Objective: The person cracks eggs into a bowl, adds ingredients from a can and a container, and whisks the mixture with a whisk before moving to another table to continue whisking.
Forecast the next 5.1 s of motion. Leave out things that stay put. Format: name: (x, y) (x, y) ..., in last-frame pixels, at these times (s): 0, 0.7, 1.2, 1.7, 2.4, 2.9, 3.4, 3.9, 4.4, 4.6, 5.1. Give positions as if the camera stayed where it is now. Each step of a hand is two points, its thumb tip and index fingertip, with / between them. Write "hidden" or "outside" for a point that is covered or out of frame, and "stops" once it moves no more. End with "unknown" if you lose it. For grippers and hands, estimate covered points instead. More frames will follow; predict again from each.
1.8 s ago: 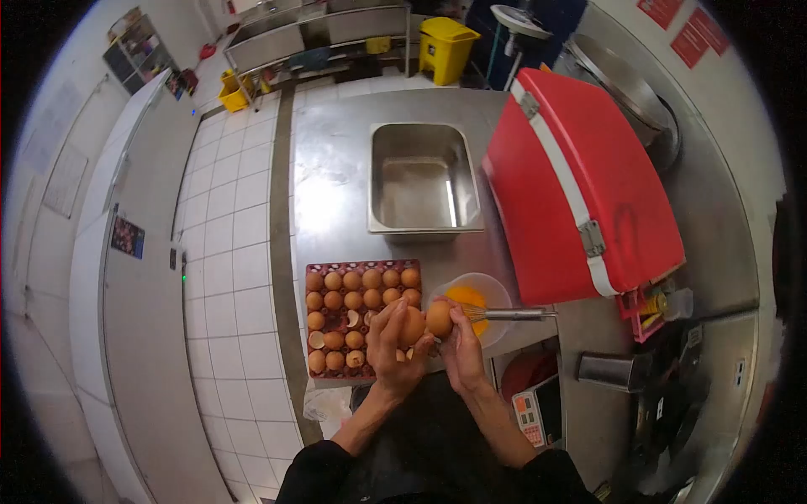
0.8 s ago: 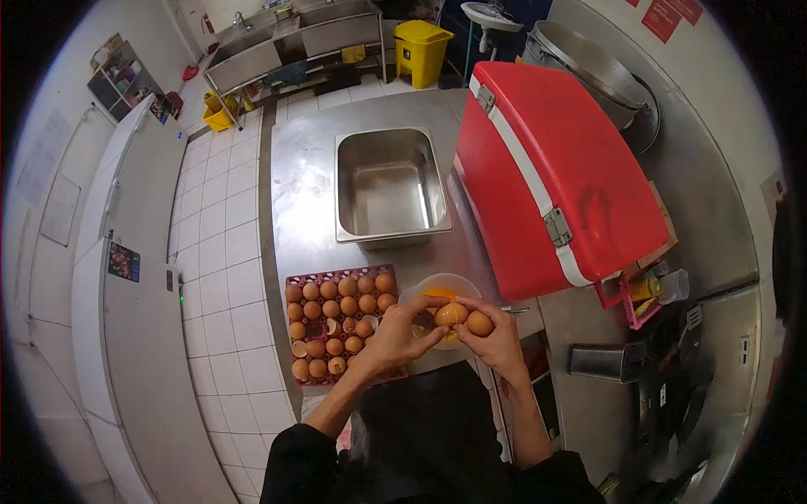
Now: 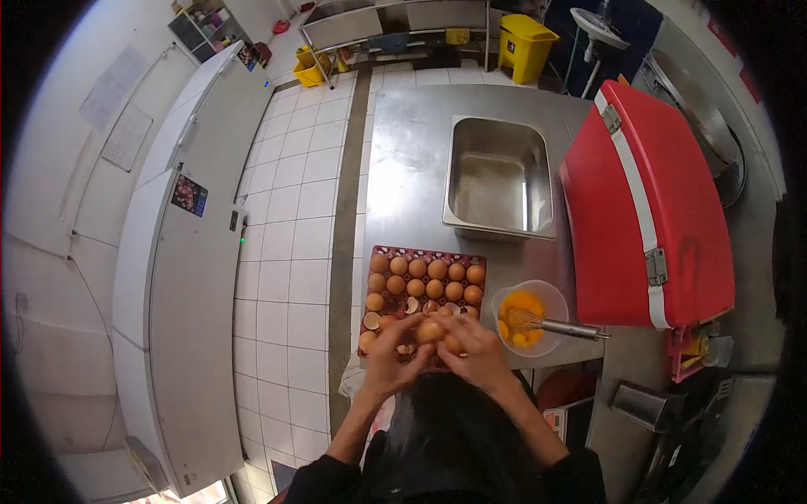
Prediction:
brown egg: (454, 341) (469, 347) (511, 329) (549, 331) (539, 328) (372, 303) hidden hidden hidden hidden hidden
brown egg: (375, 302) (373, 301) (483, 315) (528, 328) (415, 326) (357, 322) (367, 321) (387, 305) (485, 310) (521, 312) (536, 329)
brown egg: (473, 295) (473, 295) (473, 295) (473, 295) (473, 295) (473, 295) (472, 292) (457, 293) (505, 303) (530, 306) (555, 330)
left hand: (432, 345)/(427, 316) (381, 299)/(366, 292) (482, 329)/(475, 296) (531, 337)/(532, 298) (527, 332)/(543, 307) (370, 313)/(363, 292) (377, 310)/(370, 297) (394, 300)/(382, 287) (506, 311)/(500, 286) (528, 317)/(524, 293) (545, 337)/(559, 309)
right hand: (442, 344)/(437, 309) (451, 341)/(456, 328) (530, 320)/(513, 302) (563, 320)/(554, 307) (551, 342)/(552, 302) (390, 315)/(383, 284) (461, 299)/(471, 283) (457, 294)/(463, 274) (527, 298)/(505, 285) (551, 305)/(531, 290) (555, 337)/(561, 311)

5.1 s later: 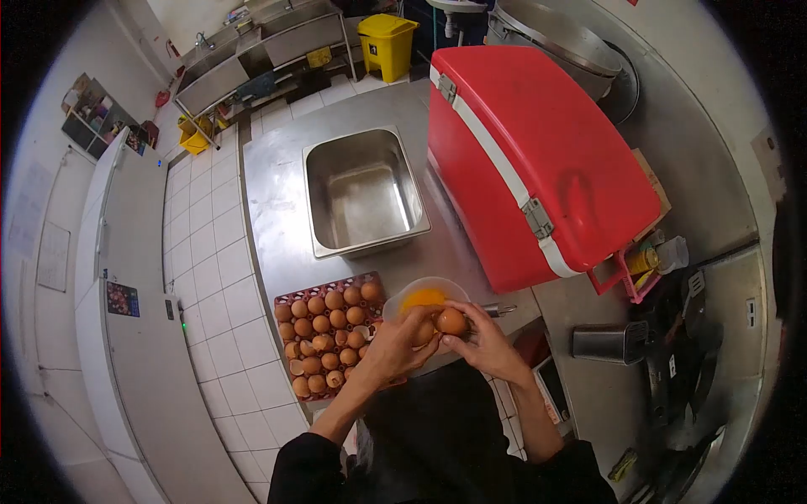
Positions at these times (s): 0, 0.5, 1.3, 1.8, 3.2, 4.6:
brown egg: (422, 331) (417, 332) (338, 346) (301, 352) (414, 334) (310, 360)
brown egg: (451, 321) (445, 322) (348, 340) hidden hidden hidden
brown egg: (356, 315) (356, 315) (356, 315) (354, 315) (442, 325) hidden
left hand: (436, 335)/(438, 304) (430, 333)/(429, 303) (343, 354)/(334, 327) (312, 345)/(303, 330) (423, 336)/(413, 303) (322, 351)/(309, 341)
right hand: (447, 331)/(447, 302) (448, 336)/(443, 292) (350, 354)/(342, 321) (351, 325)/(352, 301) (455, 315)/(444, 308) (338, 331)/(335, 304)

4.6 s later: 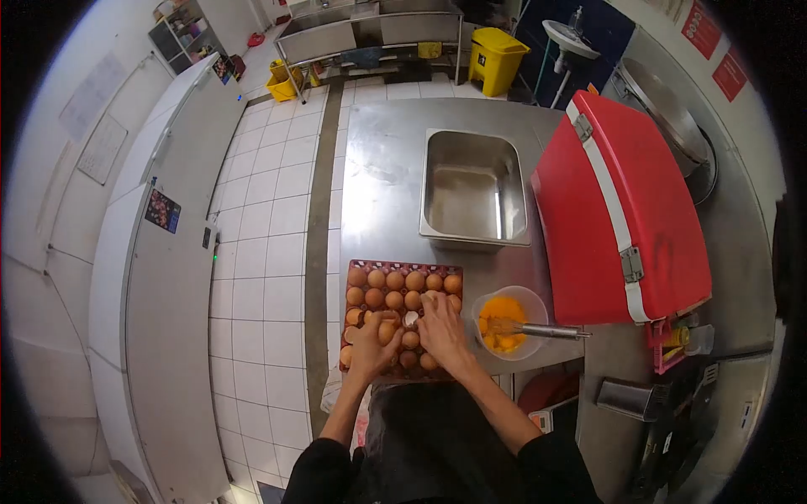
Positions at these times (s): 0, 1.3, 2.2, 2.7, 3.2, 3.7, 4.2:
brown egg: (387, 331) (482, 324) (515, 331) (428, 347) (356, 355) (364, 338) (462, 316)
brown egg: (414, 300) (497, 318) (542, 331) (494, 319) hidden hidden hidden
brown egg: (395, 300) (395, 300) (395, 300) (395, 300) (395, 300) (396, 298) (488, 316)
left hand: (404, 326)/(393, 312) (488, 332)/(475, 299) (526, 336)/(541, 311) (482, 332)/(493, 302) (368, 347)/(358, 328) (375, 337)/(356, 323) (478, 326)/(468, 301)
right hand: (421, 312)/(428, 284) (509, 317)/(493, 298) (549, 347)/(551, 307) (502, 332)/(497, 294) (387, 307)/(391, 290) (395, 294)/(400, 271) (505, 306)/(481, 294)

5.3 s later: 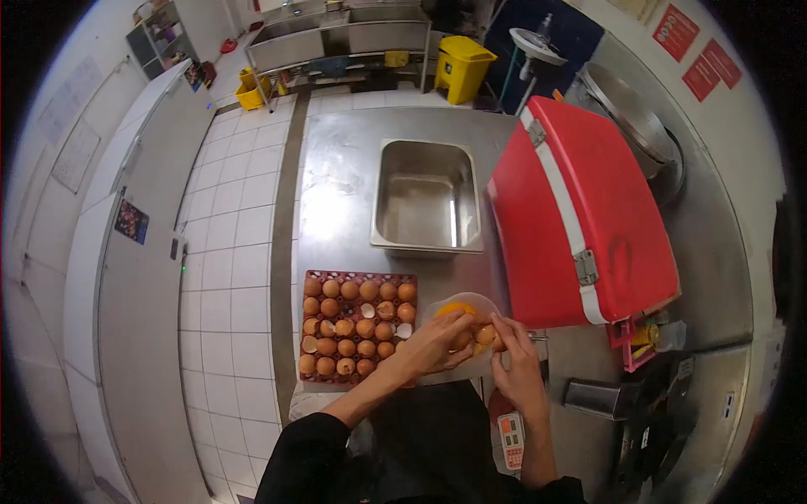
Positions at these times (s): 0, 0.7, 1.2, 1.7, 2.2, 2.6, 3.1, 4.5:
brown egg: hidden (313, 357) (316, 358) (391, 323) (485, 327) (489, 326) (490, 325) hidden
brown egg: (329, 307) (329, 307) (327, 306) (422, 321) (496, 334) (509, 341) (503, 344) (443, 336)
brown egg: (310, 306) (310, 306) (310, 306) (310, 306) (310, 306) (310, 306) (310, 306) (326, 305)
left hand: (471, 340)/(481, 315) (325, 350)/(314, 331) (324, 357)/(306, 342) (410, 335)/(398, 304) (495, 335)/(489, 307) (492, 330)/(490, 306) (473, 334)/(485, 308) (334, 306)/(320, 289)
right hand: (499, 349)/(496, 311) (329, 315)/(331, 294) (323, 306)/(324, 284) (440, 308)/(414, 301) (511, 325)/(494, 314) (490, 339)/(495, 313) (489, 341)/(498, 308) (457, 325)/(439, 312)

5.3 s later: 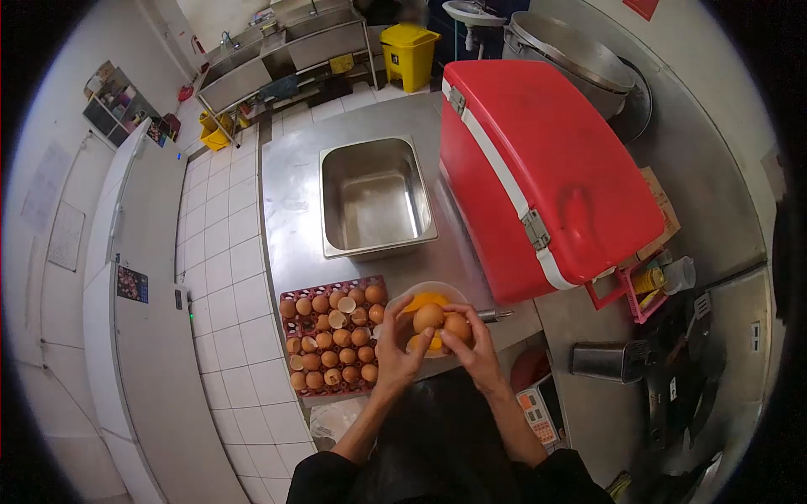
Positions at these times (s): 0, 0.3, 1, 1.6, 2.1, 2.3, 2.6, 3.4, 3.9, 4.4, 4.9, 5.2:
brown egg: (456, 329) (470, 329) (397, 339) (348, 337) (359, 346) (360, 337) (400, 332) (458, 331) (452, 338) (415, 343) (340, 353) (361, 354)
brown egg: (429, 319) (442, 316) (373, 326) hidden hidden hidden hidden hidden hidden hidden hidden hidden
brown egg: (286, 309) (286, 309) (286, 309) (282, 306) (287, 311) (302, 334) (383, 331) (435, 318) (437, 320) (411, 322) (314, 334) hidden
left hand: (432, 327)/(416, 301) (442, 326)/(439, 300) (375, 342)/(368, 312) (279, 309)/(274, 300) (280, 314)/(272, 300) (300, 342)/(272, 323) (381, 341)/(358, 317) (428, 332)/(426, 299) (412, 333)/(415, 304) (379, 338)/(377, 312) (301, 332)/(290, 317) (309, 305)/(304, 291)
right hand: (451, 325)/(449, 304) (448, 328)/(450, 298) (381, 339)/(374, 304) (340, 322)/(336, 298) (337, 342)/(345, 334) (371, 325)/(356, 317) (409, 323)/(396, 309) (437, 328)/(439, 300) (435, 335)/(433, 304) (407, 336)/(392, 309) (325, 354)/(325, 330) (343, 346)/(346, 342)

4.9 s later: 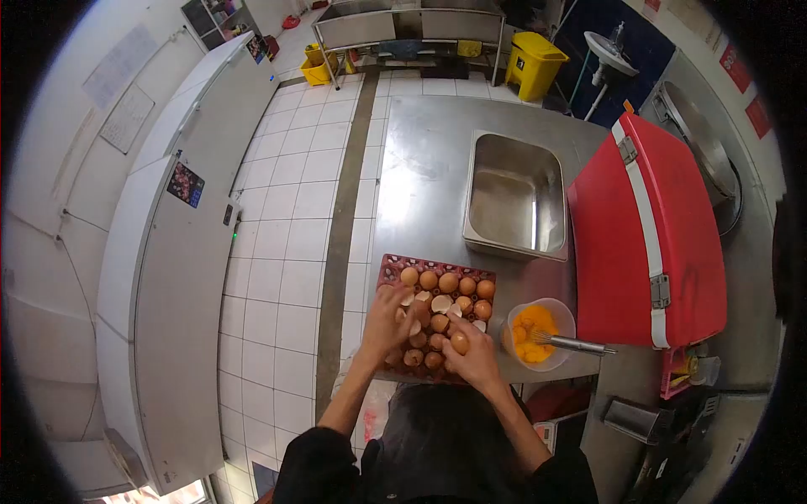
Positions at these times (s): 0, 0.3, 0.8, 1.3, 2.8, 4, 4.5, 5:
brown egg: (460, 341) (498, 351) (523, 343) (560, 341) (589, 361) (512, 363) (538, 335) (579, 341)
brown egg: (409, 276) (407, 274) (420, 286) (543, 333) (568, 342) hidden hidden hidden
brown egg: (429, 280) (429, 280) (429, 280) (429, 280) (429, 280) (429, 277) (481, 290) (562, 332)
left hand: (417, 306)/(410, 286) (412, 276)/(412, 261) (425, 291)/(413, 271) (545, 343)/(542, 316) (563, 346)/(576, 325) (435, 273)/(425, 266) (493, 303)/(487, 275) (563, 344)/(561, 311)
right hand: (445, 338)/(451, 314) (484, 339)/(484, 335) (531, 332)/(520, 322) (572, 337)/(562, 317) (579, 351)/(585, 326) (497, 350)/(501, 342) (550, 327)/(538, 312) (586, 338)/(580, 320)

